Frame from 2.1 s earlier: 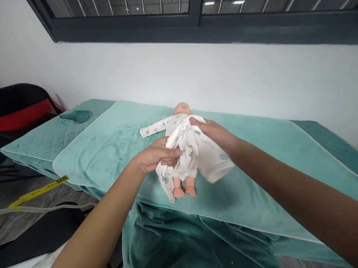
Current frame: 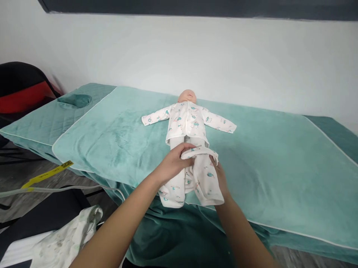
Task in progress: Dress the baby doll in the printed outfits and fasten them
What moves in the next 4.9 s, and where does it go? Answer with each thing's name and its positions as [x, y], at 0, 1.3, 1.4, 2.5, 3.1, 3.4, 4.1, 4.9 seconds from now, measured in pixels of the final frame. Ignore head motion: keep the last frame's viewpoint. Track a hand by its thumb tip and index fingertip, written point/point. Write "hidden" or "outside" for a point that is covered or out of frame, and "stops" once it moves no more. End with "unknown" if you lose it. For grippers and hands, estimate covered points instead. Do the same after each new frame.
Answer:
white printed baby pants: [193, 177] [179, 163] [180, 162] [184, 160] [183, 160] [187, 168] [182, 183] [178, 178]
left hand: [196, 160]/[198, 148] [185, 138]/[185, 142] [186, 134]/[185, 137] [185, 144]/[186, 140] [180, 140]/[181, 138] [182, 154]/[185, 152] [176, 185]/[173, 182] [171, 173]/[168, 177]
right hand: [206, 157]/[202, 155] [207, 146]/[205, 140] [204, 145]/[202, 137] [180, 136]/[178, 134] [181, 153]/[178, 150] [182, 156]/[184, 156] [183, 167]/[182, 164] [180, 168]/[189, 168]

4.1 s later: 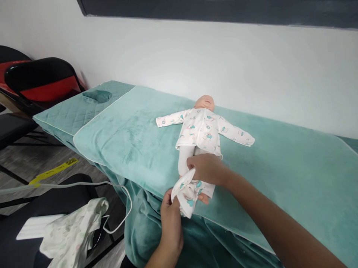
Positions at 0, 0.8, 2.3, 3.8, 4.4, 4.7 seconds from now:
white printed baby pants: [190, 192] [188, 187] [185, 176] [192, 168] stops
white printed baby shirt: [201, 130] [201, 130] [201, 130] [201, 126] [201, 129] [202, 118]
left hand: [184, 193]/[182, 189] [182, 180]/[178, 184] [175, 169]/[178, 154] [189, 142]/[189, 137] [168, 138]/[167, 137] [177, 151]/[180, 149]
right hand: [194, 175]/[192, 172] [191, 176]/[200, 178] [193, 167]/[193, 163] [201, 147]/[203, 146] [246, 159]/[249, 160] [210, 155]/[209, 156]

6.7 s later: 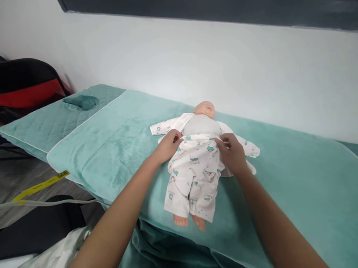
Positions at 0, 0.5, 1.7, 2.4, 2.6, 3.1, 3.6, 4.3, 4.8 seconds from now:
white printed baby pants: [194, 173] [195, 167] [197, 171] [201, 174] [201, 175] [197, 172] [198, 170] [197, 168] [195, 170]
left hand: [183, 140]/[182, 140] [181, 126]/[178, 129] [183, 147]/[183, 144] [186, 146]/[183, 139] [187, 143]/[183, 138] [181, 132]/[186, 132] [181, 131]/[186, 130] [177, 124]/[180, 127] [176, 128]/[180, 126]
right hand: [217, 139]/[220, 141] [213, 125]/[215, 128] [219, 147]/[222, 151] [217, 148]/[222, 143] [220, 146]/[221, 142] [219, 136]/[214, 133] [210, 122]/[212, 125] [203, 114]/[207, 119] [217, 131]/[216, 129]

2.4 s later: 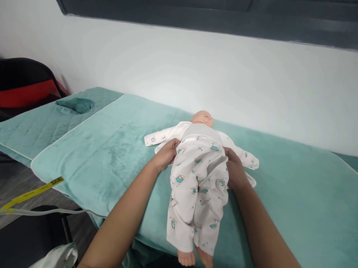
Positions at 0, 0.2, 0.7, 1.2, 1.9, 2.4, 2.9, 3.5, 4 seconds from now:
white printed baby pants: [199, 186] [199, 188] [194, 183] [195, 181] [194, 178] [192, 180] [194, 181] [195, 181] [203, 185]
left hand: [183, 156]/[180, 149] [184, 153]/[181, 147] [179, 141]/[183, 140] [179, 140]/[184, 138] [174, 131]/[177, 135] [174, 136]/[177, 134] [176, 141]/[180, 143] [181, 145]/[182, 149] [187, 149]/[191, 150]
right hand: [216, 160]/[221, 154] [219, 158]/[220, 153] [218, 147]/[212, 143] [209, 131]/[211, 134] [201, 123]/[205, 127] [216, 141]/[215, 139] [215, 154]/[212, 151] [213, 156]/[209, 152] [214, 152]/[211, 149]

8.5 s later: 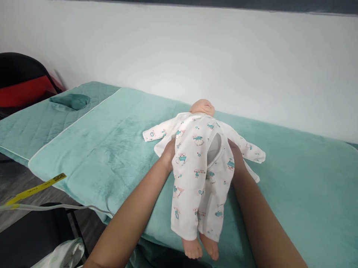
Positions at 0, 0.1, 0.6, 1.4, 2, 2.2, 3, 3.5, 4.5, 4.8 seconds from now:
left hand: [187, 137]/[187, 135] [185, 136]/[189, 136] [188, 135]/[186, 132] [177, 139]/[175, 138] [175, 139]/[173, 135] [176, 138]/[175, 134] [177, 142]/[178, 132] [178, 143]/[179, 132] [176, 143]/[176, 135] [160, 196]/[166, 189]
right hand: [214, 144]/[212, 137] [215, 143]/[213, 137] [232, 133]/[227, 135] [195, 116]/[196, 116] [192, 114]/[194, 112] [193, 116]/[194, 116] [198, 114]/[197, 116] [213, 123]/[212, 124] [224, 147]/[224, 139] [201, 236]/[193, 229]

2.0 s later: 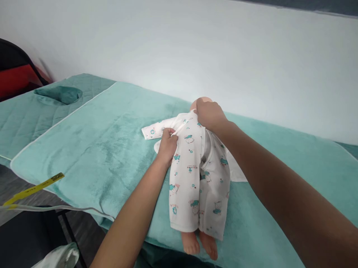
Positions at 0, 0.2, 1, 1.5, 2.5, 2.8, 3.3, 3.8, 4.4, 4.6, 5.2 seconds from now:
white printed baby pants: [199, 176] [199, 176] [199, 174] [199, 176] [200, 175] [204, 173] [202, 175] [203, 185] [204, 178] [204, 175] [206, 184]
left hand: [177, 138]/[175, 133] [178, 137]/[177, 132] [179, 141]/[180, 130] [180, 141]/[181, 130] [179, 142]/[178, 133] [164, 197]/[170, 191] [178, 233]/[183, 232] [172, 258]/[178, 258] [207, 263]/[214, 244] [217, 257]/[219, 235] [216, 266]/[227, 267]
right hand: [194, 112]/[196, 110] [195, 114]/[197, 113] [200, 112]/[200, 114] [216, 121]/[215, 122] [228, 146]/[229, 138] [210, 239]/[202, 233] [197, 231]/[193, 236] [203, 267]/outside [225, 248]/[225, 232] [220, 243]/[216, 236] outside

